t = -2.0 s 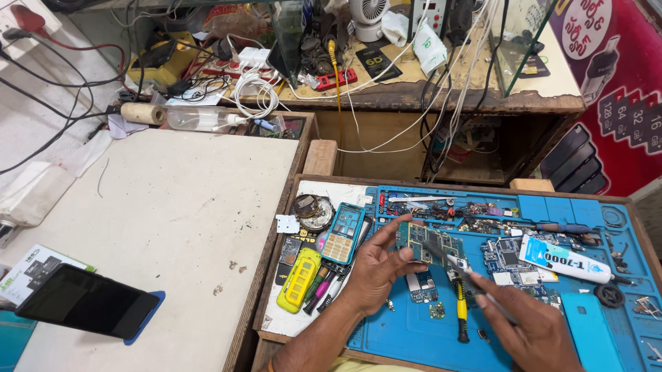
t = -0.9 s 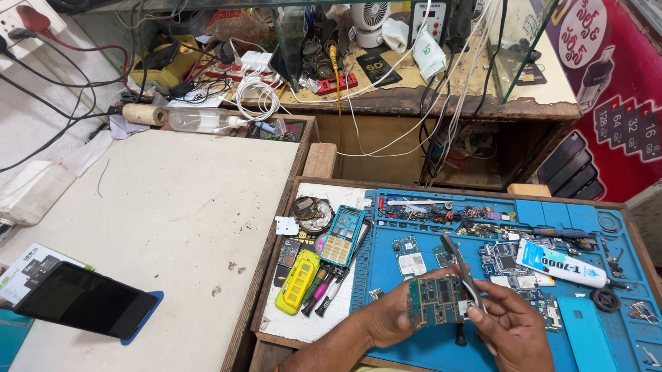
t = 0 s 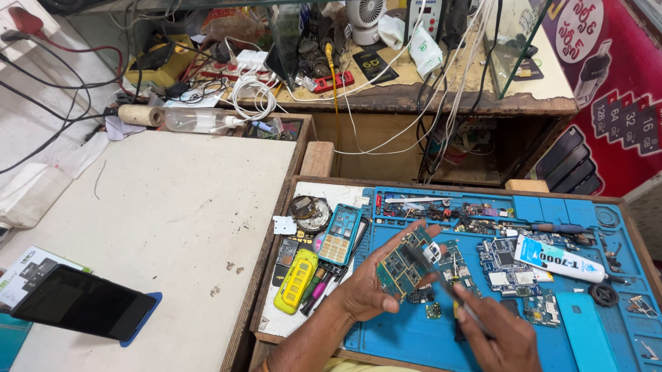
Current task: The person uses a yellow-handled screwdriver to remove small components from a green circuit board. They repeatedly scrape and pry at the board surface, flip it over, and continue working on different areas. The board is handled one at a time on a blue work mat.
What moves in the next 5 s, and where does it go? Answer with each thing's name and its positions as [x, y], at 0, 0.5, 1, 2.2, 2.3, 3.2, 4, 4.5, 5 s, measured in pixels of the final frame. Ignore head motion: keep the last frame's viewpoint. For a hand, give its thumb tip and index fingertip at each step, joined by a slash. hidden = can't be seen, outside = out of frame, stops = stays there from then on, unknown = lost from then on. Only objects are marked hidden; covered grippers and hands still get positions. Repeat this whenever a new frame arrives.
green circuit board with gold shield outlines: [408, 265] [411, 269] [400, 260] [418, 272] [418, 272] [397, 254] [403, 268] [400, 261] [400, 263]
gray toothbrush-style cleaning brush: [451, 290] [456, 292] [458, 281] [451, 307] [448, 305] [460, 282] [457, 283] [430, 306] [452, 294]
left hand: [395, 306]/[422, 222] [396, 311]/[428, 228] [360, 285]/[424, 229] [408, 332]/[429, 236] [409, 333]/[429, 236] [336, 258]/[422, 231] [365, 292]/[423, 228] [343, 261]/[424, 227] [336, 256]/[425, 232]
right hand: [461, 315]/[463, 284] [464, 311]/[465, 282] [462, 301]/[467, 275] [460, 324]/[457, 300] [460, 324]/[456, 298] [465, 303]/[469, 273] [465, 305]/[467, 275] [441, 328]/[437, 299] [454, 312]/[458, 289]

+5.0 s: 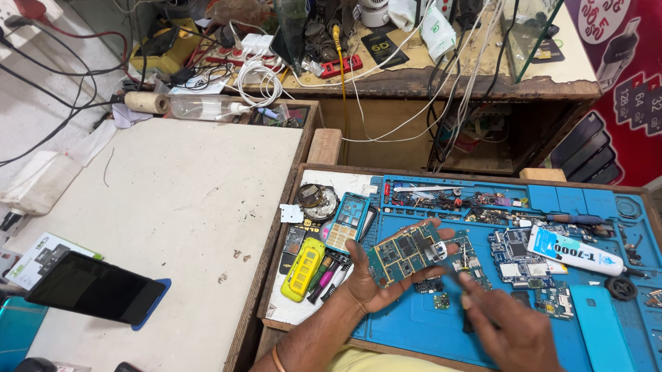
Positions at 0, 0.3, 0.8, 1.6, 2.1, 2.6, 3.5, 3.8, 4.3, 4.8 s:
green circuit board with gold shield outlines: [407, 254] [407, 256] [405, 248] [428, 272] [432, 294] [440, 299] [407, 244] [414, 255] [414, 252] [421, 253]
gray toothbrush-style cleaning brush: [461, 284] [484, 269] [524, 265] [505, 261] [494, 269] [496, 270] [472, 270] [461, 281] [453, 287] [446, 300]
left hand: [340, 248]/[433, 222] [332, 238]/[440, 226] [337, 233]/[428, 214] [386, 254]/[457, 238] [394, 266]/[463, 251] [383, 284]/[467, 259] [374, 268]/[423, 210] [385, 283]/[430, 217] [383, 279]/[429, 217] [389, 274]/[437, 222]
right hand: [463, 303]/[468, 279] [494, 297]/[481, 279] [542, 278]/[530, 257] [483, 295]/[483, 273] [445, 322]/[469, 270] [451, 323]/[470, 274] [485, 302]/[488, 261] [473, 307]/[469, 274] [463, 309]/[458, 280] [454, 322]/[448, 293]

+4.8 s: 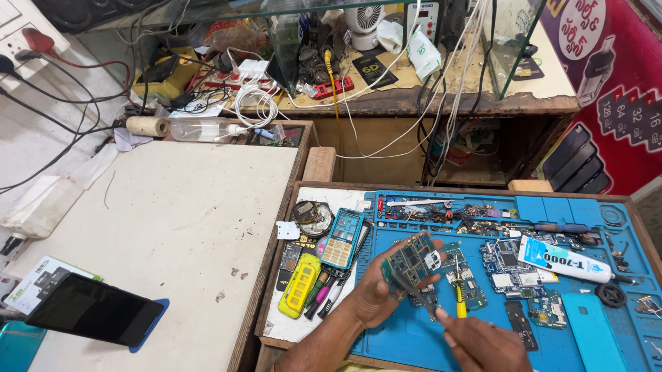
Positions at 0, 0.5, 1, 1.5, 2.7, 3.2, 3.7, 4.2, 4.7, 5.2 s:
green circuit board with gold shield outlines: [411, 266] [415, 268] [410, 267] [400, 258] [426, 284] [418, 273] [413, 268] [392, 249] [392, 245] [385, 243]
gray toothbrush-style cleaning brush: [438, 313] [440, 310] [435, 311] [437, 307] [447, 309] [458, 292] [465, 285] [454, 292] [436, 310] [433, 310]
left hand: [379, 287]/[426, 236] [392, 297]/[424, 232] [394, 297]/[417, 228] [368, 281]/[413, 227] [379, 258]/[452, 269] [380, 285]/[437, 240] [379, 291]/[425, 230] [375, 274]/[394, 216] [382, 278]/[393, 216] [385, 275]/[383, 215]
right hand: [446, 335]/[439, 306] [447, 333]/[442, 303] [444, 335]/[439, 304] [447, 331]/[441, 301] [455, 331]/[447, 303] [468, 316]/[464, 285] [472, 310]/[471, 277] [462, 314]/[458, 282] [448, 331]/[442, 302] [446, 333]/[442, 306]

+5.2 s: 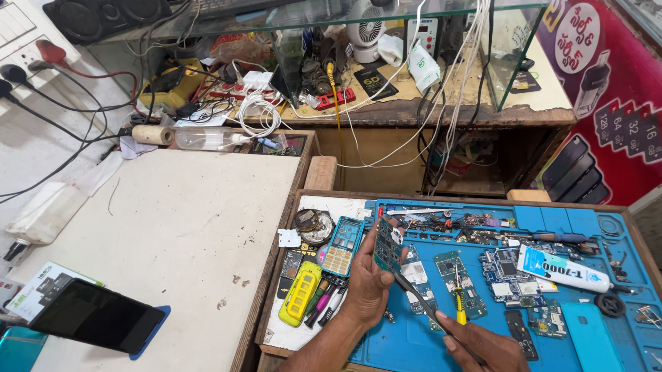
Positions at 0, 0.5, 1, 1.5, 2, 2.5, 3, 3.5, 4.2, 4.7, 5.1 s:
green circuit board with gold shield outlines: [388, 248] [396, 253] [414, 274] [418, 279] [408, 269] [407, 263] [416, 277] [393, 261] [401, 265] [395, 260] [415, 274]
gray toothbrush-style cleaning brush: [434, 316] [439, 322] [449, 317] [454, 305] [445, 315] [443, 319] [454, 298] [444, 303] [456, 295] [439, 310] [443, 316]
left hand: [388, 279]/[386, 221] [387, 285]/[395, 225] [393, 304]/[424, 241] [402, 315]/[425, 245] [390, 301]/[413, 236] [403, 299]/[405, 231] [408, 320]/[418, 239] [371, 289]/[399, 229] [371, 289]/[414, 234] [370, 284]/[401, 228] [389, 297]/[420, 237]
right hand: [448, 340]/[443, 313] [449, 343]/[444, 315] [457, 334]/[454, 308] [461, 327]/[458, 299] [450, 336]/[449, 306] [450, 339]/[447, 311] [458, 318]/[460, 291] [451, 327]/[449, 294] [459, 317]/[459, 285] [451, 336]/[444, 303] [449, 339]/[445, 310]

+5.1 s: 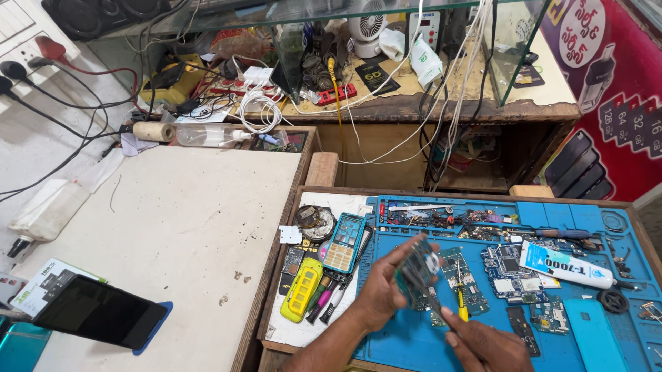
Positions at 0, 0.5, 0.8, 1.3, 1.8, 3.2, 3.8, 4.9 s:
green circuit board with gold shield outlines: [417, 272] [425, 277] [421, 276] [403, 262] [402, 258] [416, 271] [384, 245] [388, 248]
gray toothbrush-style cleaning brush: [445, 314] [462, 301] [450, 305] [445, 312] [441, 312] [452, 310] [439, 305] [439, 311]
left hand: [391, 295]/[422, 235] [406, 313]/[429, 241] [398, 312]/[427, 239] [367, 274]/[417, 234] [371, 277]/[409, 226] [427, 321]/[407, 223] [413, 279]/[363, 213] [393, 279]/[379, 217]
right hand: [451, 337]/[448, 308] [465, 318]/[465, 288] [459, 328]/[455, 302] [453, 335]/[449, 305] [449, 337]/[446, 307] [454, 326]/[457, 299] [452, 330]/[449, 301] [452, 335]/[447, 308]

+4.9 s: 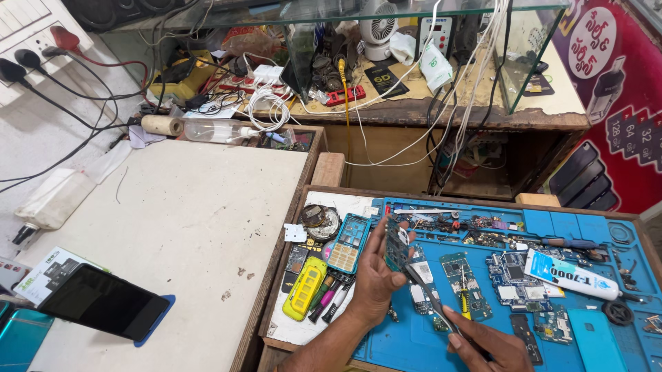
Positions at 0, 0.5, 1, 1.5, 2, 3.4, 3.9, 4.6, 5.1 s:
green circuit board with gold shield outlines: [396, 248] [427, 278] [427, 283] [407, 259] [396, 246] [421, 275] [427, 280] [430, 273] [410, 266]
gray toothbrush-style cleaning brush: [443, 313] [457, 310] [468, 293] [457, 298] [441, 317] [446, 321] [472, 293] [458, 314] [446, 318]
left hand: [402, 279]/[387, 217] [426, 318]/[426, 236] [406, 315]/[433, 244] [402, 292]/[406, 225] [406, 280]/[389, 219] [396, 298]/[436, 249] [404, 308]/[444, 256] [422, 324]/[431, 238] [379, 292]/[429, 244]
right hand: [455, 338]/[451, 311] [462, 329]/[463, 301] [474, 318]/[475, 288] [462, 320]/[462, 293] [452, 340]/[449, 312] [451, 346]/[450, 321] [474, 314]/[476, 286] [464, 336]/[464, 309] [455, 340]/[451, 312]

